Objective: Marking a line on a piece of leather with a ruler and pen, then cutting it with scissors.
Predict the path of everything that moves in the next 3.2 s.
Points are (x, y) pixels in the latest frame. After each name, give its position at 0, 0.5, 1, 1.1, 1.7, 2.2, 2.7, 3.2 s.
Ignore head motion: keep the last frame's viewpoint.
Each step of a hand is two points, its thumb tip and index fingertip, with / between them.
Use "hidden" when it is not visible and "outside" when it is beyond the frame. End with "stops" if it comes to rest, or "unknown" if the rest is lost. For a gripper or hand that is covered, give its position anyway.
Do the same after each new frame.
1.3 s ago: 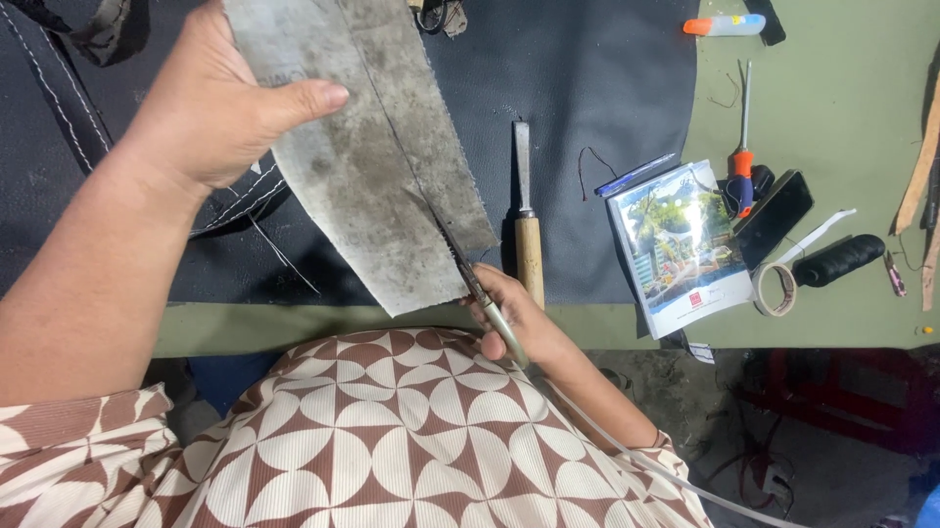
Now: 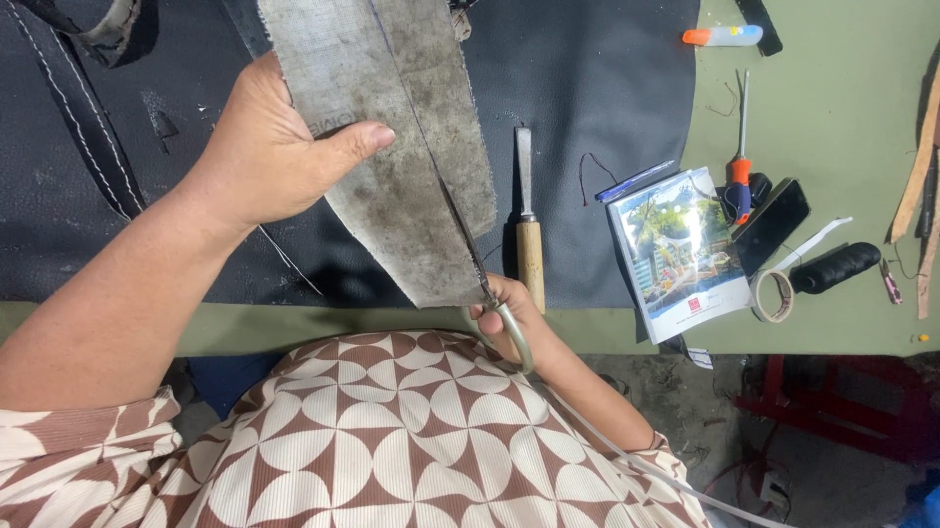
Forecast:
stained grey leather piece: (388, 139) (382, 141) (397, 148) (401, 150) (405, 150) (393, 145) (396, 150) (404, 158)
left hand: (391, 126)/(387, 73) (391, 129)/(381, 69) (402, 152)/(402, 98) (406, 156)/(407, 103) (416, 164)/(417, 108) (407, 165)/(404, 106) (409, 167)/(406, 117) (419, 185)/(424, 159)
right hand: (490, 322)/(481, 317) (490, 327)/(469, 307) (497, 336)/(444, 268) (496, 338)/(444, 252) (475, 316)/(462, 299) (489, 316)/(442, 290) (492, 329)/(437, 257) (496, 319)/(433, 264)

